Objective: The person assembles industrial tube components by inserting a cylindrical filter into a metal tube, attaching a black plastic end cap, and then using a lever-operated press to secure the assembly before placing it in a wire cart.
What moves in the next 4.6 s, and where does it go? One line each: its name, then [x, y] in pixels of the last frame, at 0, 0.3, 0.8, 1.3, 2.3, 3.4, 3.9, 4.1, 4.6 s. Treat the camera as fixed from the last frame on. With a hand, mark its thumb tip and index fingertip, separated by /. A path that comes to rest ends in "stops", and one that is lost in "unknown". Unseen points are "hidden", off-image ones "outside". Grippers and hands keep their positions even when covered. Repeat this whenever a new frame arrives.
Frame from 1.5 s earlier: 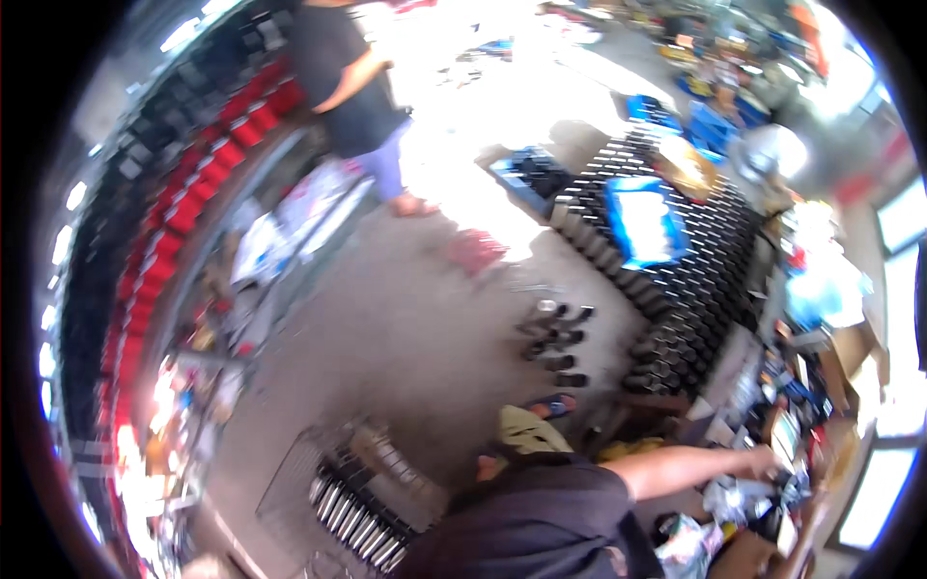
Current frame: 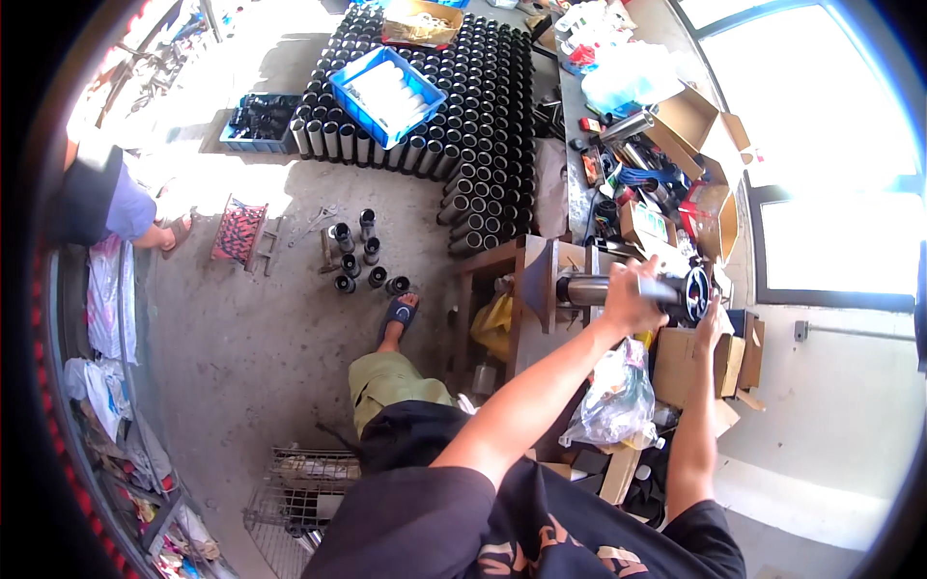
steel tube with black end caps: [626, 292] [625, 281] [624, 261] [608, 269] [609, 250] [616, 258] [647, 323] [701, 340] [706, 378]
long dark metal rod: hidden [669, 274] [709, 271] [719, 260] [662, 226] [701, 278] [658, 438] [637, 406] [598, 370]
left hand: [675, 325]/[671, 282] [664, 288]/[656, 247] [658, 290]/[669, 255] [622, 282]/[639, 275] [603, 156]/[581, 151] [638, 191]/[615, 188] [660, 305]/[663, 327] [711, 343]/[696, 364] [700, 382]/[697, 403]
right hand: [717, 325]/[717, 321] [682, 393]/[685, 408] [616, 399]/[615, 422] [477, 233]/[461, 235] [704, 270]/[706, 272] [695, 366]/[699, 361] [593, 470]/[583, 479] [530, 426]/[514, 436] [499, 367]/[493, 373]

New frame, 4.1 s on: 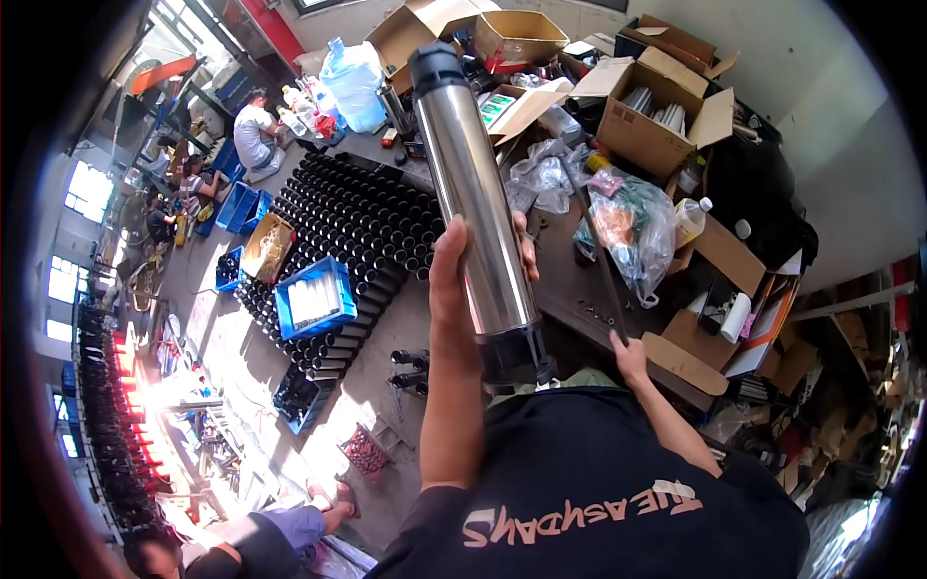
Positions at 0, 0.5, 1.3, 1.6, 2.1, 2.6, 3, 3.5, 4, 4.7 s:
steel tube with black end caps: [475, 210] [508, 222] [506, 245] [509, 246] [465, 231] [459, 245] [443, 243] [463, 273] [410, 316] [440, 302]
long dark metal rod: [597, 249] [564, 254] [561, 266] stops
left hand: [448, 226]/[508, 215] [466, 264]/[539, 236] [485, 256]/[541, 258] [476, 264]/[537, 218] [438, 249]/[487, 227] [418, 243]/[480, 241] [410, 247]/[473, 238] [446, 287]/[465, 261] [413, 332]/[404, 303] [440, 323]/[430, 296]
right hand: [611, 331]/[617, 347] [556, 323]/[559, 331] [553, 344]/[567, 339] [559, 346]/[577, 338] [572, 344]/[580, 344] [587, 333]/[588, 335] [583, 324]/[583, 327] [557, 321]/[554, 325] [500, 344]/[493, 346] [488, 334]/[470, 345]

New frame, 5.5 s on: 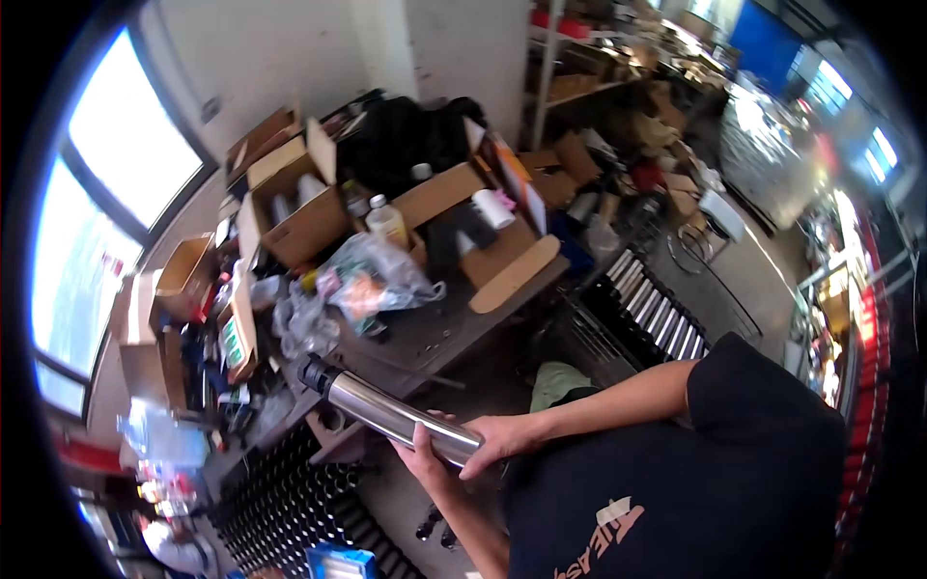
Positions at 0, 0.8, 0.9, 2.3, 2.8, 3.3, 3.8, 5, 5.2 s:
steel tube with black end caps: [401, 417] [658, 318] [655, 314] hidden hidden hidden hidden hidden hidden
steel tube with black end caps: hidden hidden hidden [479, 516] [511, 508] [529, 560] [286, 490] [277, 416] [287, 430]
long dark metal rod: [398, 368] [398, 368] [398, 368] [414, 373] [411, 360] [390, 363] [380, 336] [360, 351] [350, 358]
left hand: [422, 424]/[401, 408] [562, 371]/[548, 357] [533, 406]/[518, 397] [472, 503]/[481, 514] [497, 503]/[511, 505] [531, 532]/[505, 553] [292, 467]/[267, 490] [285, 391]/[254, 408] [275, 407]/[259, 437]
right hand: [466, 477]/[452, 461] [643, 325]/[641, 342] [639, 323]/[641, 339] [456, 344]/[464, 341] [456, 346]/[458, 350] [433, 373]/[436, 377] [441, 349]/[448, 343] [476, 318]/[491, 314] [464, 317]/[476, 309]

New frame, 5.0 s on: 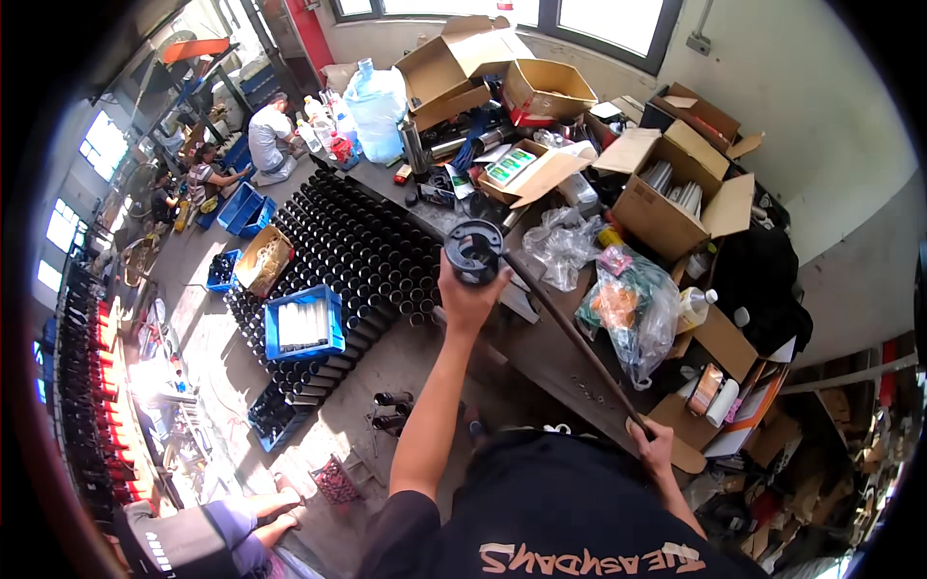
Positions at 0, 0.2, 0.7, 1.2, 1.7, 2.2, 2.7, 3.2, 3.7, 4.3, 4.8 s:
steel tube with black end caps: [475, 278] [467, 293] [473, 295] [455, 294] [455, 294] [463, 273] [454, 272] [461, 277] [441, 292] [470, 268] [461, 275]
long dark metal rod: [577, 342] [619, 336] [581, 316] [431, 333] [407, 309] [457, 222] [481, 235] [437, 262] [410, 282] [452, 225] [455, 241]
left hand: [505, 275]/[469, 244] [480, 267]/[440, 259] [483, 295]/[483, 248] [431, 349]/[413, 334] [393, 422]/[360, 423] [397, 296]/[380, 310] [350, 213]/[342, 231] [485, 150]/[482, 141] [346, 391]/[371, 398] [377, 284]/[367, 295] [351, 229]/[345, 244]
right hand: [632, 425]/[638, 435] [631, 415]/[640, 421] [670, 355]/[680, 355] [586, 389]/[605, 402] [417, 329]/[419, 329] [484, 153]/[496, 144] [566, 254]/[598, 242] [392, 403]/[397, 431] [454, 202]/[467, 157] [529, 161]/[532, 153] [589, 219]/[594, 214]

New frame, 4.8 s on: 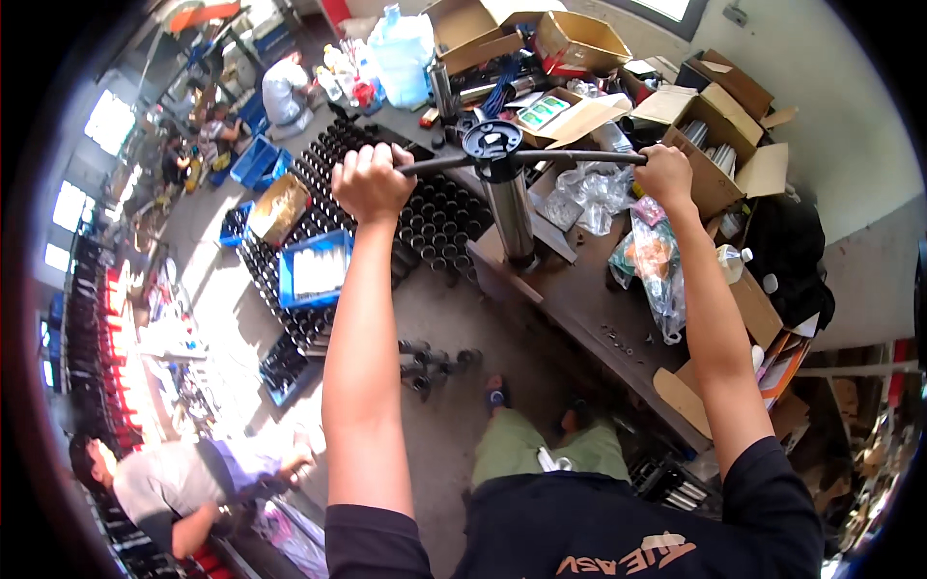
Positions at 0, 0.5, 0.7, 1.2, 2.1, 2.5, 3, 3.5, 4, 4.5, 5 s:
steel tube with black end caps: [507, 203] [497, 215] [544, 218] [481, 199] [527, 336] [514, 304] [526, 294] [527, 307] [518, 284] [525, 273] [522, 259]
long dark metal rod: [514, 156] [511, 172] [569, 183] [802, 266] [636, 300] [611, 321] [605, 328] stops
left hand: [392, 147]/[384, 163] [370, 132]/[358, 142] [451, 199]/[450, 178] [468, 235]/[459, 201] [485, 329]/[562, 350] [468, 277]/[536, 308] [480, 279]/[562, 294] [486, 293]/[551, 296] [475, 273]/[553, 286] [487, 263]/[539, 274] [487, 269]/[542, 269]
right hand: [637, 162]/[641, 158] [631, 222]/[630, 219] [626, 217]/[629, 216] [761, 282]/[768, 287] [593, 348]/[592, 356] [580, 351]/[577, 358] [578, 361]/[574, 365] [587, 375]/[587, 378] [605, 380]/[602, 380] [605, 374]/[601, 377] [610, 381]/[606, 385]

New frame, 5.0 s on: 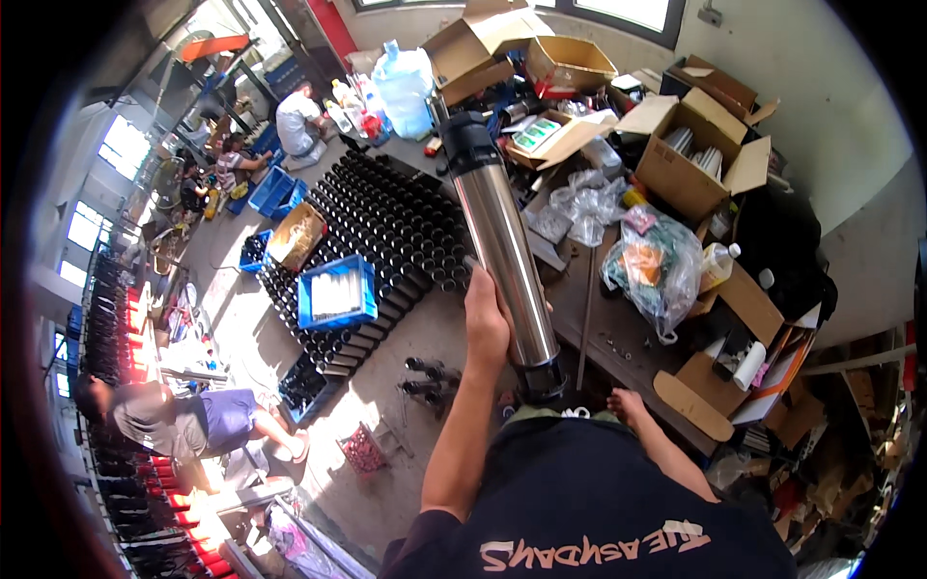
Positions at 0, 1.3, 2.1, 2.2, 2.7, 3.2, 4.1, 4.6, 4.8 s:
steel tube with black end caps: [503, 261] [519, 291] [502, 305] [506, 302] [509, 305] [572, 339] [708, 433] [665, 530] [668, 532]
left hand: [471, 269]/[522, 269] [470, 269]/[541, 269] [458, 282]/[529, 284] [458, 283]/[532, 291] [530, 347]/[535, 302] [553, 372]/[548, 317] [694, 460]/[709, 429] [645, 477]/[642, 468] [550, 439]/[539, 435]
right hand: [613, 388]/[610, 392] [630, 413]/[633, 417] [622, 410]/[624, 412] [619, 403]/[621, 404] [583, 360]/[583, 355] [638, 285]/[640, 256] [703, 448]/[726, 435] [656, 521]/[645, 528] [658, 521]/[647, 535]

